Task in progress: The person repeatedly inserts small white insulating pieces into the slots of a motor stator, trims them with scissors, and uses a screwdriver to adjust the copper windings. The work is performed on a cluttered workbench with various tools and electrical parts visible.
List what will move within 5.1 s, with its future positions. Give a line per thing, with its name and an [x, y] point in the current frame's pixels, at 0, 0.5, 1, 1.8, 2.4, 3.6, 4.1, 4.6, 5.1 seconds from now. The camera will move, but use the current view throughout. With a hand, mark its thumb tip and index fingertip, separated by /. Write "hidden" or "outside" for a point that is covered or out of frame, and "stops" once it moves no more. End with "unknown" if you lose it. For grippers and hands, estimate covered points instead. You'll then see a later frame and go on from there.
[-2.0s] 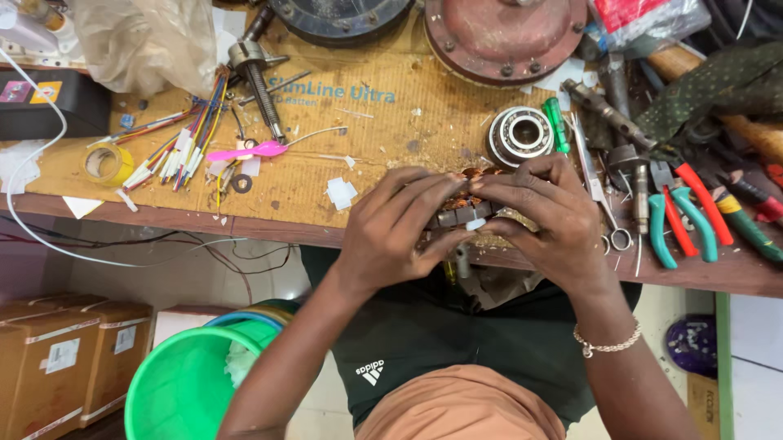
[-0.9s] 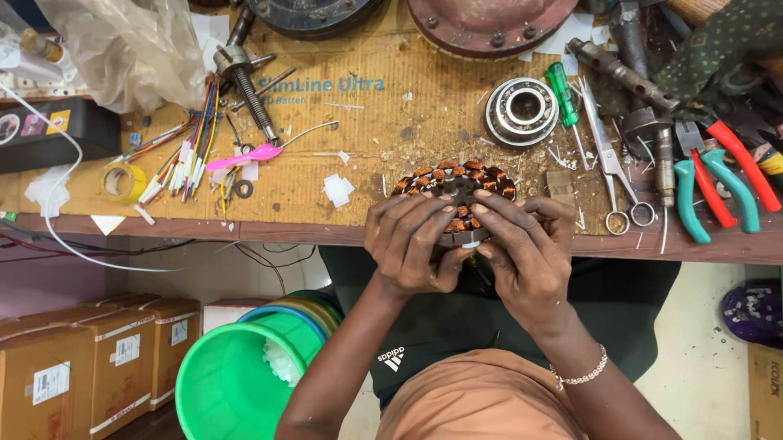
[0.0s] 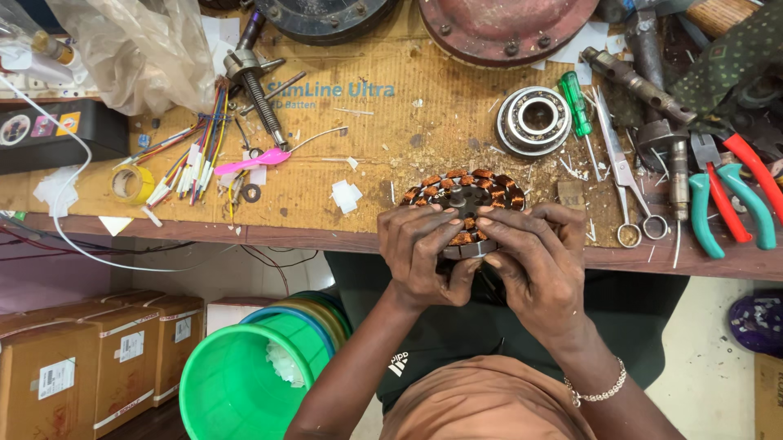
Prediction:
green-handled screwdriver: [581, 122] [581, 122] [581, 122] [581, 122] [649, 171] [508, 168] [502, 167] [493, 178] [632, 204]
left hand: [479, 255]/[455, 224] [483, 254]/[458, 226] [487, 259]/[462, 226] [482, 257]/[461, 229] [480, 256]/[459, 225] [490, 256]/[459, 229] [494, 258]/[463, 228] [474, 250]/[461, 226] [469, 256]/[473, 221]
right hand: [477, 251]/[483, 220] [480, 253]/[488, 222] [484, 251]/[493, 221] [599, 164]/[604, 146] [588, 184]/[584, 147] [485, 195]/[535, 188] [479, 193]/[514, 189] [469, 204]/[518, 188] [605, 250]/[598, 210]

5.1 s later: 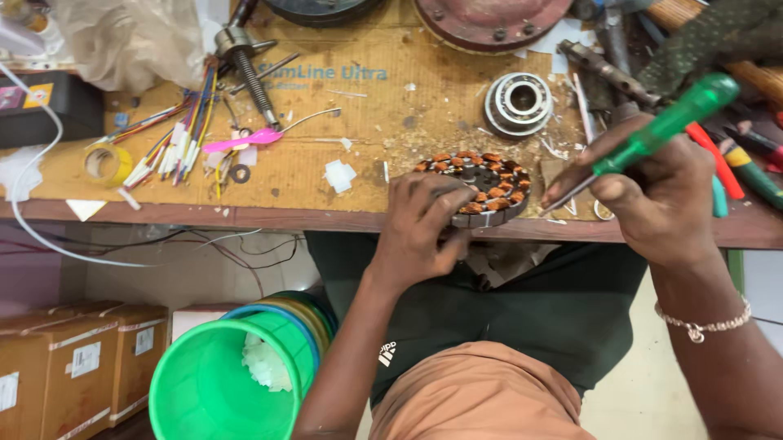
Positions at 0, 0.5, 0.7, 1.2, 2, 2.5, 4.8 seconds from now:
copper-wound motor stator with shaft: [473, 187] [475, 186] [475, 187] [477, 187] [479, 190] [477, 189] [454, 143]
green-handled screwdriver: [630, 149] [589, 231] [591, 235] [554, 230] [582, 271] [564, 280] [546, 97]
steel scissors: [587, 128] [587, 128] [587, 128] [587, 128] [587, 128] [587, 128] [598, 188]
left hand: [464, 229]/[470, 191] [485, 237]/[492, 188] [484, 238]/[496, 187] [480, 237]/[506, 197] [485, 242]/[507, 199] [498, 233]/[528, 200] [388, 243]/[359, 188]
right hand: [607, 194]/[594, 164] [555, 233]/[571, 216] [555, 237]/[575, 217] [532, 238]/[543, 218] [542, 259]/[559, 247] [529, 254]/[551, 250] [589, 238]/[595, 251]

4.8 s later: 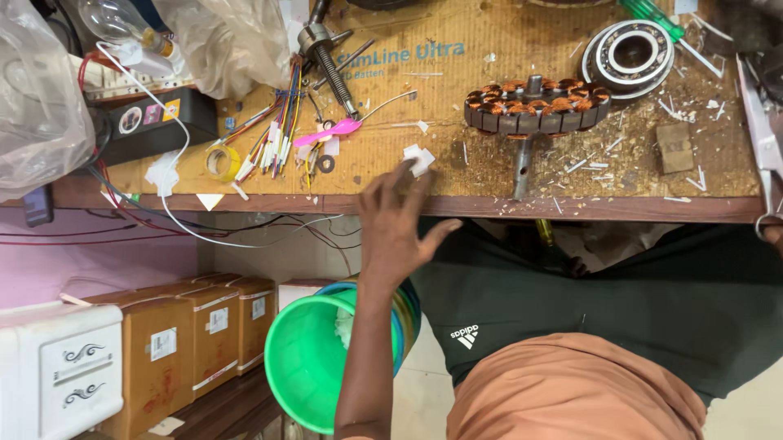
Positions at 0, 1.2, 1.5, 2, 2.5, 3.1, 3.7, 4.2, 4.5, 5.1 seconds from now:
steel scissors: [766, 153] [716, 287] [669, 267] [600, 285] [574, 294] [583, 298] [600, 296] [750, 148] [728, 110] [728, 110]
small white insulating piece: [418, 160] [589, 285] [584, 287] [543, 239] [548, 233] [558, 239] [555, 233] [568, 248] [577, 253] [566, 252]
left hand: [460, 223]/[429, 167] [580, 283]/[579, 282] [584, 291]/[585, 275] [536, 237]/[537, 226] [540, 226]/[541, 221] [551, 230]/[552, 227] [548, 227]/[551, 221] [556, 247]/[561, 239] [563, 251]/[566, 246] [552, 253]/[556, 250]
right hand: [747, 220]/[756, 237] [603, 293]/[618, 272] [595, 292]/[607, 279] [595, 349]/[580, 311] [593, 379]/[562, 328] [592, 382]/[562, 321] [612, 356]/[597, 313] [770, 214]/outside [702, 205]/[706, 173] [587, 267]/[594, 254]

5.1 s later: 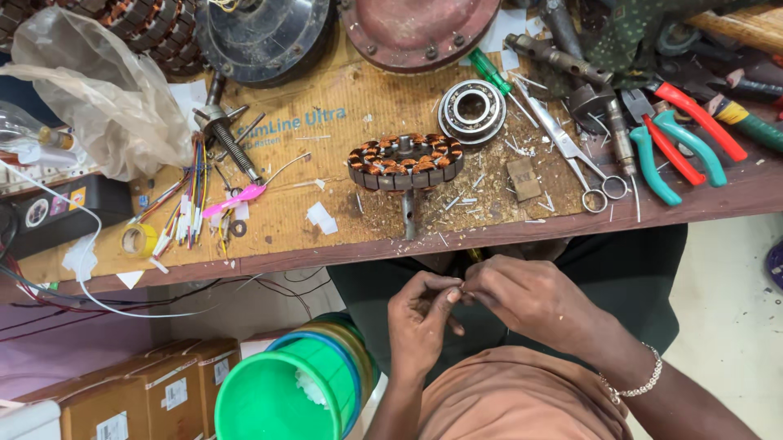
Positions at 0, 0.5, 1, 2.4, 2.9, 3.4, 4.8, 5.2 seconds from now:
small white insulating piece: [462, 287] [457, 286] [465, 294] [480, 273] [474, 287] [465, 295] [469, 318] [515, 263]
left hand: [455, 288]/[459, 285] [445, 287]/[452, 283] [455, 298]/[459, 291] [475, 276]/[472, 265] [465, 290]/[467, 282] [458, 297]/[462, 295] [468, 324]/[461, 307] [465, 264]/[473, 223]
right hand: [477, 298]/[478, 287] [471, 295]/[468, 284] [477, 298]/[476, 290] [487, 268]/[493, 253] [486, 295]/[488, 285] [478, 310]/[478, 297] [480, 312]/[483, 313] [523, 264]/[526, 261]

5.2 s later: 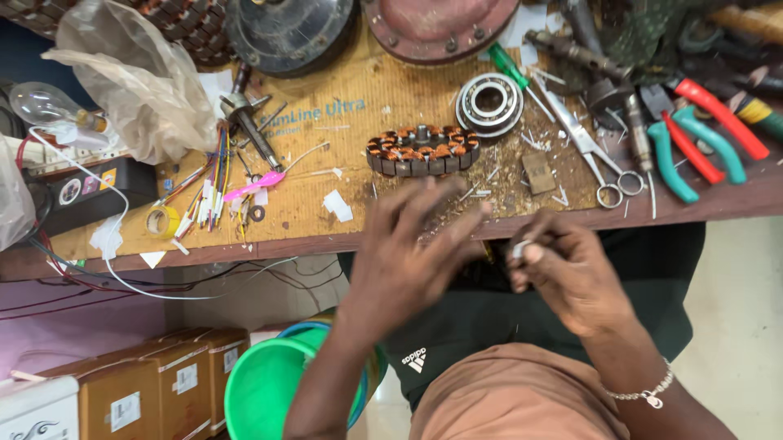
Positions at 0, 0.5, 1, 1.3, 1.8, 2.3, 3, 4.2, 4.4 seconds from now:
copper-wound motor stator with shaft: [422, 152] [435, 144] [419, 138] [422, 137] [416, 130] [415, 132] [407, 137] [422, 135] [420, 132]
small white insulating piece: [520, 251] [555, 180] [439, 166] [445, 166] [442, 162] [431, 163] [422, 168] [428, 176] [430, 173]
left hand: [468, 249]/[477, 207] [423, 164]/[391, 83] [425, 154]/[408, 112] [430, 152]/[410, 97] [425, 146]/[405, 100] [422, 148]/[403, 99] [412, 151]/[384, 110] [411, 154]/[405, 146] [410, 157]/[401, 149]
right hand: [528, 251]/[532, 248] [562, 183]/[571, 167] [451, 162]/[449, 160] [455, 159]/[456, 161] [450, 161]/[451, 158] [440, 165]/[441, 158] [436, 164]/[436, 157] [435, 169]/[444, 163] [437, 170]/[446, 164]

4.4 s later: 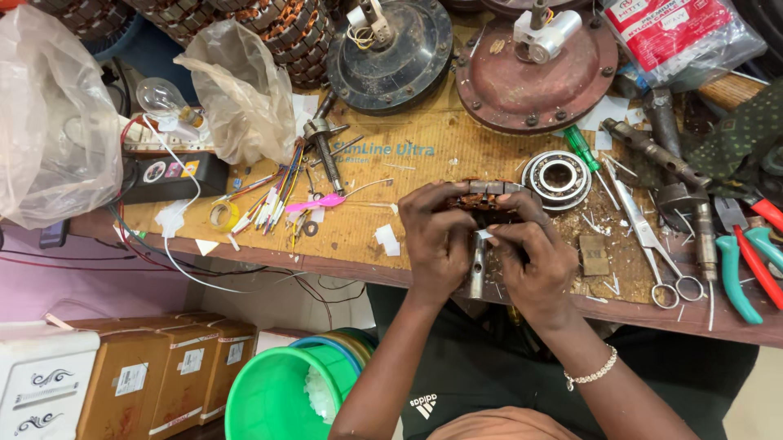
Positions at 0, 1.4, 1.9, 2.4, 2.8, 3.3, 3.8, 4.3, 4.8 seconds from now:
small white insulating piece: [485, 235] [497, 204] [501, 199] [526, 208] [545, 216] [503, 225] [495, 241] [515, 211] [508, 213]
left hand: [470, 217]/[466, 209] [504, 223]/[494, 179] [507, 223]/[499, 178] [501, 218]/[496, 175] [497, 220]/[487, 177] [488, 216]/[476, 177] [490, 223]/[492, 183] [499, 226]/[504, 184] [494, 225]/[502, 182]
right hand: [491, 233]/[502, 231] [521, 211]/[507, 201] [529, 211]/[511, 198] [529, 227]/[525, 222] [556, 206]/[558, 212] [515, 225]/[514, 225] [517, 236]/[518, 235] [528, 210]/[528, 206] [523, 218]/[519, 206]

